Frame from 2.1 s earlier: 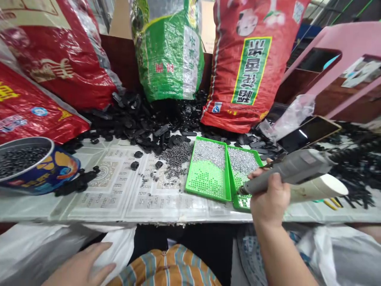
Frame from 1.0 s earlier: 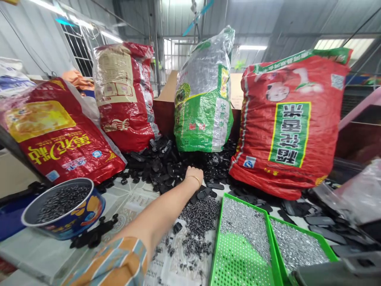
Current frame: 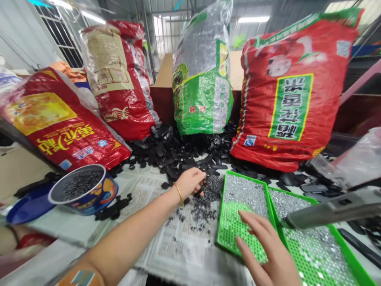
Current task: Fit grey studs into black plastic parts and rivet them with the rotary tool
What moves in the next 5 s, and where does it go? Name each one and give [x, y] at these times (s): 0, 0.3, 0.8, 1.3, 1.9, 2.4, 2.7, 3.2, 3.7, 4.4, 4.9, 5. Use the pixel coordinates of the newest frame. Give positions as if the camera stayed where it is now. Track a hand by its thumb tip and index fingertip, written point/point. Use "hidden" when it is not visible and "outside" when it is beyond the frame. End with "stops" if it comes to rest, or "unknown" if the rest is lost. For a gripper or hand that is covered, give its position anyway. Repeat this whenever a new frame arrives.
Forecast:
black plastic part with round knobs: [201, 186] [189, 227] [168, 230] [150, 234] [153, 231] [159, 214] [156, 218] [156, 222] [157, 224] [158, 222] [164, 228] [166, 227]
left hand: [206, 175]/[204, 180] [191, 225]/[185, 231] [164, 224]/[166, 221] [153, 220]/[153, 225] [157, 218]/[158, 216] [168, 212]/[164, 209] [157, 209]/[160, 206] [158, 212]/[161, 210] [161, 215]/[163, 212] [167, 219]/[166, 211] [173, 225]/[171, 220] [174, 226]/[172, 220]

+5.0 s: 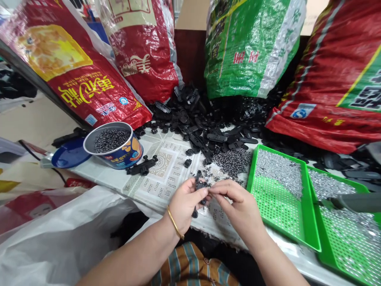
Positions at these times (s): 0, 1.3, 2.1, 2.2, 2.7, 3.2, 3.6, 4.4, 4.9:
black plastic part with round knobs: [200, 189] [206, 201] [204, 200] [204, 200] [204, 201] [205, 203] [207, 204] [194, 187] [187, 184]
left hand: [210, 189]/[205, 183] [204, 184]/[202, 185] [204, 190]/[204, 186] [204, 189]/[204, 186] [205, 190]/[204, 187] [207, 191]/[204, 189] [208, 192]/[204, 190] [199, 187]/[198, 182] [187, 180]/[190, 181]
right hand: [215, 193]/[210, 194] [213, 192]/[213, 192] [209, 185]/[212, 192] [209, 185]/[212, 192] [209, 186]/[213, 192] [208, 188]/[212, 194] [211, 191]/[214, 197] [202, 192]/[201, 195] [213, 164]/[213, 167]

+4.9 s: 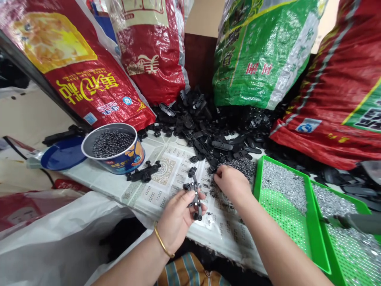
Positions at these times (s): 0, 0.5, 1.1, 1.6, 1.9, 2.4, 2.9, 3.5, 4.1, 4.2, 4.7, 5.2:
black plastic part with round knobs: [195, 197] [203, 196] [209, 200] [206, 197] [207, 198] [209, 202] [209, 201] [211, 199] [209, 203] [209, 203] [246, 214] [253, 220]
left hand: [195, 192]/[198, 193] [204, 197]/[208, 193] [213, 203]/[214, 200] [214, 209]/[213, 201] [215, 210]/[215, 200] [216, 213]/[216, 205] [218, 213]/[217, 206] [220, 213]/[220, 206] [215, 210]/[214, 199] [215, 210]/[214, 199] [225, 204]/[226, 198] [207, 145]/[211, 149]
right hand: [219, 175]/[218, 177] [217, 205]/[213, 202] [217, 208]/[218, 208] [215, 208]/[215, 207] [216, 210]/[216, 210] [221, 216]/[219, 217] [219, 214]/[218, 213] [221, 213]/[219, 215] [220, 209]/[221, 208] [221, 207]/[222, 204] [246, 196]/[239, 192] [250, 204]/[239, 197]

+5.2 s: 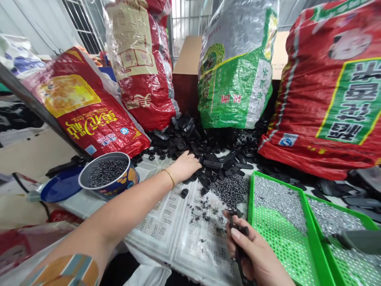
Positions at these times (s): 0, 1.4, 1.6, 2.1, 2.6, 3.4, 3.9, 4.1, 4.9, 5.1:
black plastic part with round knobs: [239, 245] [229, 245] [230, 247] [231, 248] [223, 246] [221, 247] [219, 240] [213, 229] stops
short black plastic piece: hidden [212, 232] [211, 234] [215, 233] [211, 231] [212, 228] [208, 224] [201, 217] stops
left hand: [196, 166]/[201, 169] [215, 234]/[217, 223] [216, 235]/[216, 221] [218, 236]/[219, 224] [215, 233]/[216, 219] [215, 233]/[219, 223] [219, 241]/[217, 218] [214, 232]/[210, 209] [214, 233]/[206, 207] [213, 234]/[202, 204]
right hand: [233, 226]/[228, 219] [222, 225]/[219, 230] [221, 226]/[220, 231] [221, 226]/[222, 235] [216, 228]/[218, 225] [216, 233]/[222, 232] [220, 234]/[224, 229] [218, 243]/[221, 237] [219, 242]/[221, 240] [223, 230]/[222, 224]

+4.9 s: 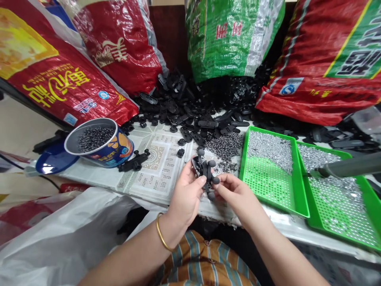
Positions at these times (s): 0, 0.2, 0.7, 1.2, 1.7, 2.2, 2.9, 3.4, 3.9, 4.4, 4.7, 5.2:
black plastic part with round knobs: [208, 175] [209, 176] [212, 180] [199, 181] [197, 175] [212, 173] [200, 172] [200, 170] [200, 166] [204, 166] [208, 168] [205, 170]
short black plastic piece: [197, 168] [199, 168] [205, 173] hidden hidden hidden hidden hidden hidden hidden hidden hidden
long flat black plastic cover: hidden hidden hidden hidden [235, 120] [221, 154] [202, 166] [203, 169] [202, 169] [205, 169] [209, 168] [208, 169]
left hand: [209, 177]/[202, 158] [209, 178]/[198, 157] [214, 184]/[208, 162] [203, 176]/[194, 162] [200, 166]/[192, 157] [214, 167]/[207, 154] [200, 167]/[192, 154] [198, 171]/[190, 155] [197, 163]/[192, 157] [198, 165]/[198, 159] [198, 165]/[198, 159] [202, 164]/[201, 159]
right hand: [214, 183]/[216, 183] [218, 173]/[217, 170] [211, 174]/[217, 174] [217, 146]/[217, 144] [236, 122]/[232, 120] [220, 157]/[218, 156] [211, 174]/[211, 166] [209, 170]/[216, 171] [212, 171]/[216, 170] [217, 170]/[215, 168] [217, 170]/[218, 165] [213, 179]/[215, 168]

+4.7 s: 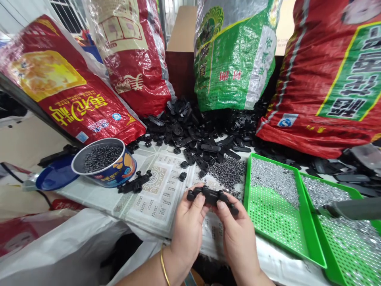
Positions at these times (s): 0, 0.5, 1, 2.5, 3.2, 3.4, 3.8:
black plastic part with round knobs: [211, 198] [208, 201] [209, 211] [218, 216] [222, 220] [228, 228] [247, 232]
long flat black plastic cover: [211, 199] [211, 200] [216, 223] [220, 224] [225, 226] [230, 234] [249, 238]
left hand: [201, 195]/[200, 188] [205, 194]/[203, 188] [205, 204]/[214, 206] [209, 230]/[208, 225] [216, 232]/[212, 208] [222, 238]/[223, 222] [243, 245]/[236, 246]
right hand: [220, 201]/[221, 194] [216, 213]/[218, 200] [228, 223]/[222, 215] [235, 229]/[235, 220] [232, 231]/[238, 228] [238, 241]/[243, 235] [283, 240]/[288, 228]

